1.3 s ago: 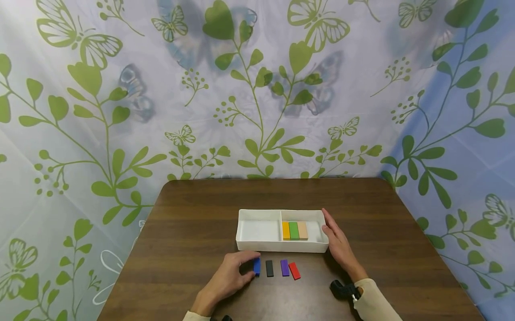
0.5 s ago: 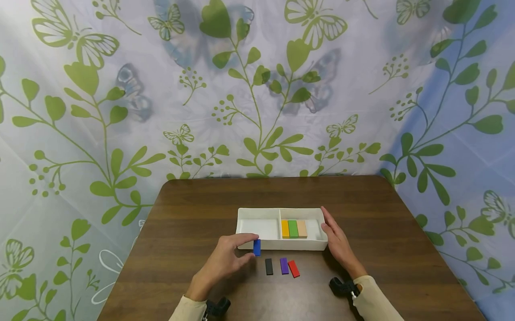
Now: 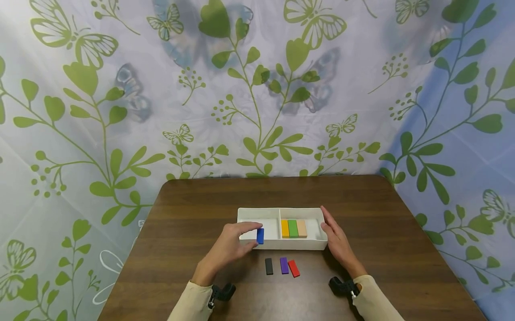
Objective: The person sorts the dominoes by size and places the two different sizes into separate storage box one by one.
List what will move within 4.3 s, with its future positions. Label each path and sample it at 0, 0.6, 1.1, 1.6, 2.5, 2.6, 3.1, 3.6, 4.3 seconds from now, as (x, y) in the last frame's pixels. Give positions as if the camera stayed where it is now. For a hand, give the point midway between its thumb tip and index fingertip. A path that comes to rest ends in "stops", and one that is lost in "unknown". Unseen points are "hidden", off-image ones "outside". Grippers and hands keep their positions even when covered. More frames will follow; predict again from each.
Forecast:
blue domino: (260, 236) (271, 226) (274, 225) (275, 229) stops
left hand: (264, 236) (275, 226) (279, 224) (281, 226) (282, 227) (282, 226) (280, 222) (277, 224) (275, 249)

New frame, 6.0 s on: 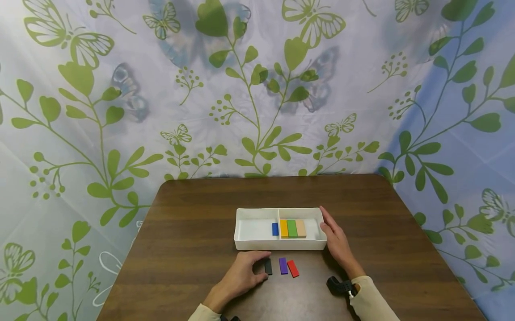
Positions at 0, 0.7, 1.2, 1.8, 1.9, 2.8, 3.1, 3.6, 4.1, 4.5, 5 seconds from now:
black domino: (269, 267) (267, 266) (265, 256) (258, 234) (259, 231) (267, 227) stops
left hand: (273, 265) (271, 264) (269, 255) (262, 233) (262, 231) (272, 226) (274, 225) (275, 228) (277, 229) (277, 229) (278, 221)

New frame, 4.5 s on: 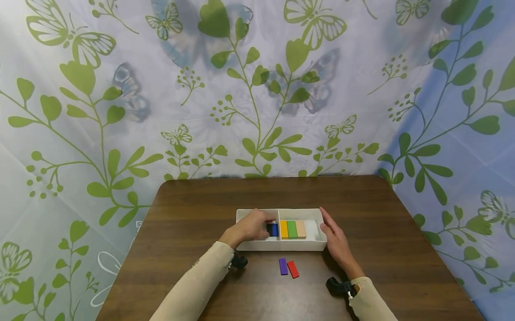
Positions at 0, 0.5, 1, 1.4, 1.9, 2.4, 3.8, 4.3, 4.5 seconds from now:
left hand: (277, 229) (279, 221) (282, 223) (284, 228) (284, 242) (289, 260) (289, 265) (288, 264) (286, 260)

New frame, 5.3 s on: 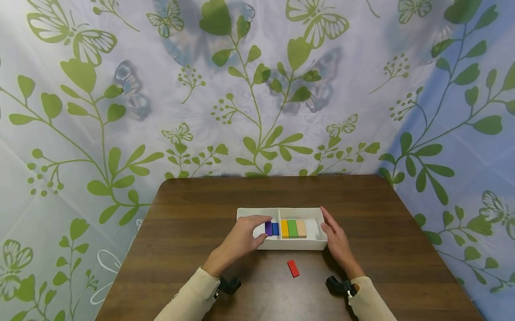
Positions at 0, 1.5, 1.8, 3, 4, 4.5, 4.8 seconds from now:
left hand: (274, 228) (271, 226) (272, 228) (279, 220) (291, 240) (295, 253) (296, 259)

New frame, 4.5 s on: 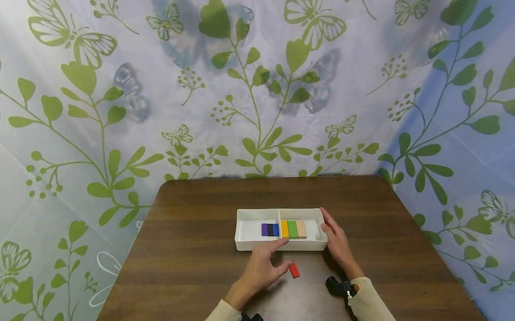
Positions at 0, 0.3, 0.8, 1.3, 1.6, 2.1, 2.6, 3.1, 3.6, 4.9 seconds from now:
red domino: (295, 269) (295, 269) (295, 269) (294, 269) (294, 269) (292, 266) (286, 258) (272, 236) (263, 227) (259, 228)
left hand: (295, 253) (296, 260) (298, 269) (299, 268) (299, 268) (296, 265) (290, 259) (276, 238) (267, 227) (265, 227)

